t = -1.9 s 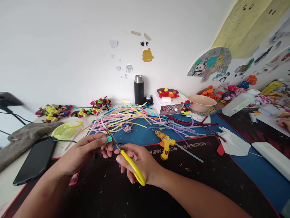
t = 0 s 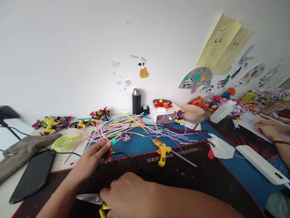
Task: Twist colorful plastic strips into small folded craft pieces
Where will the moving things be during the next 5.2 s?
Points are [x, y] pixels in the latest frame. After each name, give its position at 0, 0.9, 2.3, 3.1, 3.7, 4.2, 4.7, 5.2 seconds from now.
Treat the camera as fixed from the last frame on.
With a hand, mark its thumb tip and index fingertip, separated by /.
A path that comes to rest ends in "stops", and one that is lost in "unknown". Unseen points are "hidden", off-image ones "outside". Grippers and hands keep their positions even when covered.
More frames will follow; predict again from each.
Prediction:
scissors with red and yellow handles: [101, 202] [112, 203] stops
small folded teal-green strip: [113, 142] [122, 144] [129, 151] [129, 153] [131, 151] [131, 153] [132, 154] [134, 151]
left hand: [114, 142]/[112, 153] [122, 145]/[116, 159] [128, 151]/[120, 164] [130, 150]/[122, 164] [129, 148]/[123, 163] [131, 154]/[127, 163] [131, 154]/[124, 167] [131, 155]/[127, 159]
right hand: [104, 217]/[109, 198] [125, 146]/[123, 144] [128, 152]/[130, 155] [128, 153]/[129, 160] [129, 149]/[134, 160] [129, 150]/[136, 161] [130, 151]/[141, 159] [132, 147]/[135, 158]

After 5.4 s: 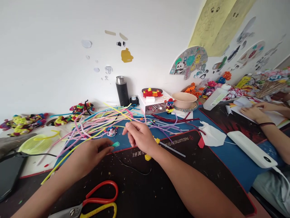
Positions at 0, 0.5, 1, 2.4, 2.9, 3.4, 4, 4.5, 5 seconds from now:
small folded teal-green strip: [116, 145] [129, 140] stops
light blue pipe cleaner strip: hidden hidden hidden [129, 87] [120, 104] [104, 132] [111, 145] [101, 161] [102, 155]
left hand: [113, 147]/[113, 150] [126, 143]/[125, 142] [119, 120]/[118, 123] [128, 93]/[127, 94] unknown
right hand: [123, 124]/[122, 137] [133, 114]/[131, 126] [138, 110]/[135, 122] [100, 159]/[111, 161] [103, 156]/[116, 161] [110, 136]/[111, 142] [113, 133]/[115, 142] [101, 157]/[109, 166] [96, 165]/[107, 171]

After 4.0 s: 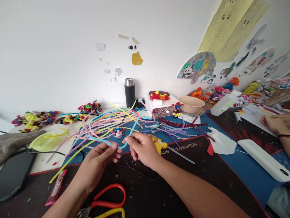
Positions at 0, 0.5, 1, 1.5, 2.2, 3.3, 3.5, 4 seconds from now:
light blue pipe cleaner strip: [121, 147] [111, 163] [111, 156] [112, 157] [118, 169] [119, 178] [122, 175] [124, 140]
left hand: [122, 145]/[118, 148] [103, 138]/[106, 140] [113, 147]/[115, 146] [116, 150]/[112, 156] [127, 164]/[121, 166] [127, 169]/[122, 173] [130, 166]/[126, 170] [129, 149]/[124, 155]
right hand: [124, 135]/[124, 144] [111, 159]/[118, 168] [107, 167]/[116, 173] [107, 171]/[114, 177] [114, 150]/[121, 153] [113, 153]/[117, 157] [112, 152]/[118, 155] [121, 129]/[123, 135]

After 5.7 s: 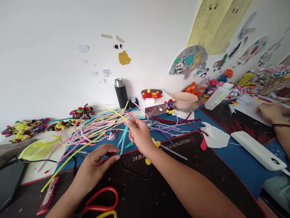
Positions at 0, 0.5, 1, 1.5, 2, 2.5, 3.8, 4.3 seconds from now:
light blue pipe cleaner strip: [123, 139] [123, 139] [124, 140] [122, 140] [122, 143] [121, 153] [111, 171] [113, 170]
left hand: [121, 155]/[119, 153] [121, 153]/[116, 156] [122, 153]/[117, 155] [121, 153]/[115, 150] [120, 156]/[118, 155] [122, 169]/[123, 169] [117, 159]/[113, 165] [117, 160]/[114, 166]
right hand: [125, 118]/[127, 126] [127, 119]/[129, 126] [129, 119]/[129, 126] [129, 119]/[129, 126] [125, 123]/[128, 131] [118, 130]/[123, 137] [107, 146]/[111, 151] [107, 147]/[109, 152]

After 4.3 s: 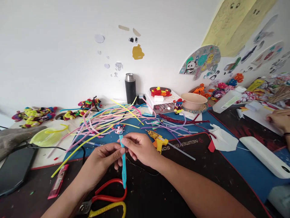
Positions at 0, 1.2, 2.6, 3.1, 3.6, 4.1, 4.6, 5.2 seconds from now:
light blue pipe cleaner strip: [124, 162] [105, 140] [95, 135] [116, 137] [113, 137] [115, 141] stops
left hand: [129, 153]/[125, 158] [105, 136]/[103, 140] [93, 128]/[85, 134] [106, 140]/[105, 135] [102, 139]/[104, 135] [107, 141]/[108, 136] [111, 143]/[112, 138] [121, 145]/[116, 148]
right hand: [120, 139]/[119, 145] [110, 152]/[121, 161] [119, 140]/[122, 150] [119, 141]/[121, 141] [118, 143]/[120, 140] [115, 147]/[116, 142] [116, 146]/[116, 143] [114, 147]/[120, 150]

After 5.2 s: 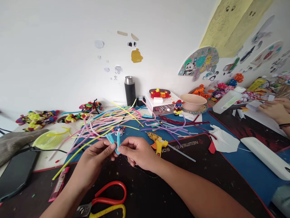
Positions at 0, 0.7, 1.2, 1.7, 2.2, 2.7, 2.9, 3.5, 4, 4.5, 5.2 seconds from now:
light blue pipe cleaner strip: [115, 144] [116, 149] [114, 149] [116, 154] [120, 159] [123, 152] [123, 152] [121, 154] [124, 153] [124, 158] [111, 146]
left hand: [120, 147]/[115, 150] [121, 154]/[117, 154] [118, 151]/[116, 157] [120, 153]/[119, 156] [125, 156]/[124, 162] [128, 161]/[131, 161] [128, 161]/[128, 162] [123, 163]/[125, 166] [130, 162]/[128, 171] [126, 158]/[129, 163] [116, 144]/[111, 147]
right hand: [114, 149]/[120, 152] [110, 158]/[120, 159] [109, 160]/[119, 158] [118, 143]/[116, 145] [117, 144]/[124, 150] [118, 142]/[124, 147] [118, 142]/[124, 148] [117, 144]/[120, 150] [119, 141]/[127, 147] [119, 141]/[125, 148] [117, 141]/[116, 146]

